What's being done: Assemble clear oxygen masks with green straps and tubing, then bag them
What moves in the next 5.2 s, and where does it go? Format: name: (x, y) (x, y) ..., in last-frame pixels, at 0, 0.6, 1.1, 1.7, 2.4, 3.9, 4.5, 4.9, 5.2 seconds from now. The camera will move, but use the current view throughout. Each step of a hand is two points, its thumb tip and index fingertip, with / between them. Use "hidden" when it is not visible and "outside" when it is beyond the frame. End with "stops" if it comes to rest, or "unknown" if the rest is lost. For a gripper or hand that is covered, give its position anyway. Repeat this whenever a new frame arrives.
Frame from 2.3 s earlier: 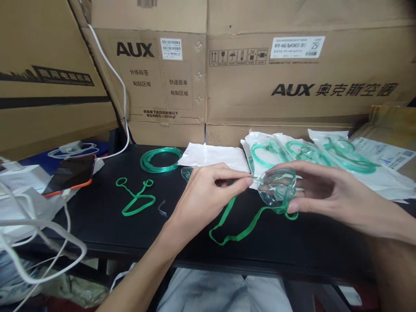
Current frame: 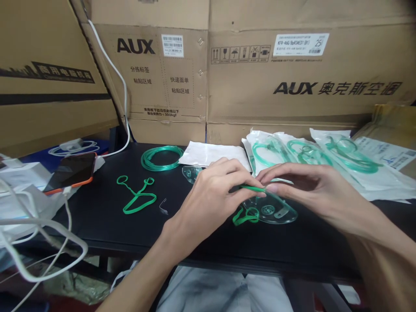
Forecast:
clear oxygen mask: (273, 209) (268, 202) (269, 189) (263, 183) (261, 188) (264, 213) (263, 219) (237, 183) (249, 182)
green elastic strap: (246, 215) (245, 219) (249, 211) (241, 206) (240, 180) (239, 216) (240, 219) (236, 175) (244, 165)
left hand: (261, 190)/(263, 189) (253, 187)/(258, 185) (257, 181)/(259, 174) (251, 173)/(253, 173) (255, 177)/(256, 178) (253, 186)/(260, 195) (265, 198)/(262, 189) (245, 163)/(243, 167) (252, 171)/(253, 168)
right hand: (265, 190)/(262, 188) (267, 191)/(256, 183) (257, 177)/(258, 176) (267, 165)/(252, 160) (263, 174)/(264, 178) (291, 157)/(297, 162) (268, 170)/(267, 180) (250, 167)/(234, 175) (253, 166)/(241, 167)

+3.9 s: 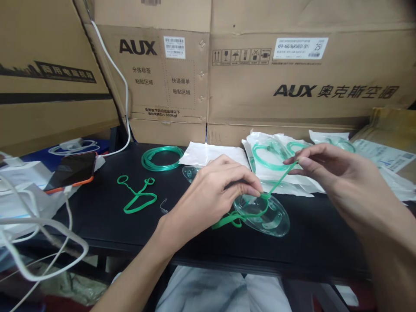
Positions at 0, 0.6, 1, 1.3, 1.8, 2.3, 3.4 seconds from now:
clear oxygen mask: (264, 213) (263, 219) (238, 184) (250, 183) (265, 156) (281, 177) (257, 204)
green elastic strap: (239, 216) (241, 219) (237, 176) (244, 166) (248, 171) (252, 213) (235, 225)
coiled green tubing: (162, 157) (162, 157) (162, 157) (162, 157) (162, 157) (162, 157) (156, 146)
left hand: (253, 186)/(261, 195) (265, 198)/(262, 190) (245, 164)/(244, 168) (253, 172)/(254, 169) (243, 178)/(240, 168) (231, 207)/(228, 213) (157, 139)/(153, 145)
right hand: (291, 159)/(297, 163) (269, 171)/(267, 181) (251, 168)/(235, 176) (254, 167)/(242, 168) (268, 164)/(267, 157) (283, 184)/(274, 165) (260, 212)/(251, 194)

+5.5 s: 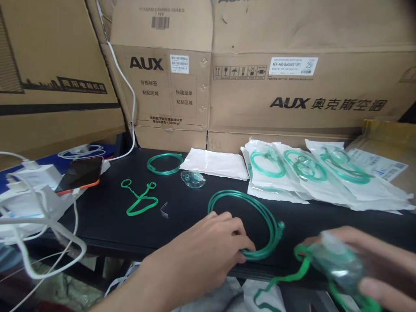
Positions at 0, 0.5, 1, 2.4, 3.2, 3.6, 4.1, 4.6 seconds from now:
clear oxygen mask: hidden hidden (313, 202) (276, 208) (268, 200) (262, 199) (267, 202) (269, 203)
green elastic strap: hidden hidden (294, 226) (272, 229) (263, 222) (259, 218) (265, 222) (262, 221)
coiled green tubing: (245, 224) (240, 221) (251, 221) (241, 207) (237, 209) (240, 209) (235, 209) (239, 209)
left hand: (239, 257)/(250, 261) (251, 277)/(251, 262) (263, 213)/(261, 210) (251, 205)/(252, 211) (243, 190)/(252, 196) (240, 190)/(245, 194) (247, 192)/(248, 193) (245, 190)/(246, 198)

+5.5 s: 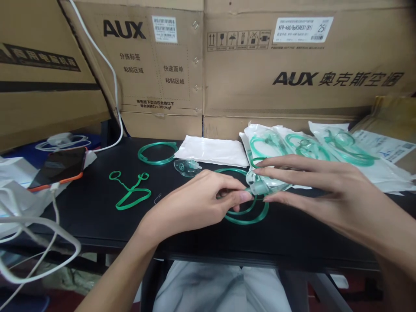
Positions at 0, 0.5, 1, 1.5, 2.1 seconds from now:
clear oxygen mask: (268, 183) (272, 183) (271, 187) (269, 189) (260, 193)
green elastic strap: (260, 165) (258, 196) (259, 206) (260, 207) (256, 213)
left hand: (251, 193)/(240, 213) (241, 185)/(246, 203) (237, 186)/(244, 205) (233, 183)/(242, 200) (229, 185)/(237, 193)
right hand: (271, 192)/(259, 180) (266, 195)/(256, 172) (259, 197)/(251, 180) (252, 192)/(248, 178) (244, 189)/(253, 204)

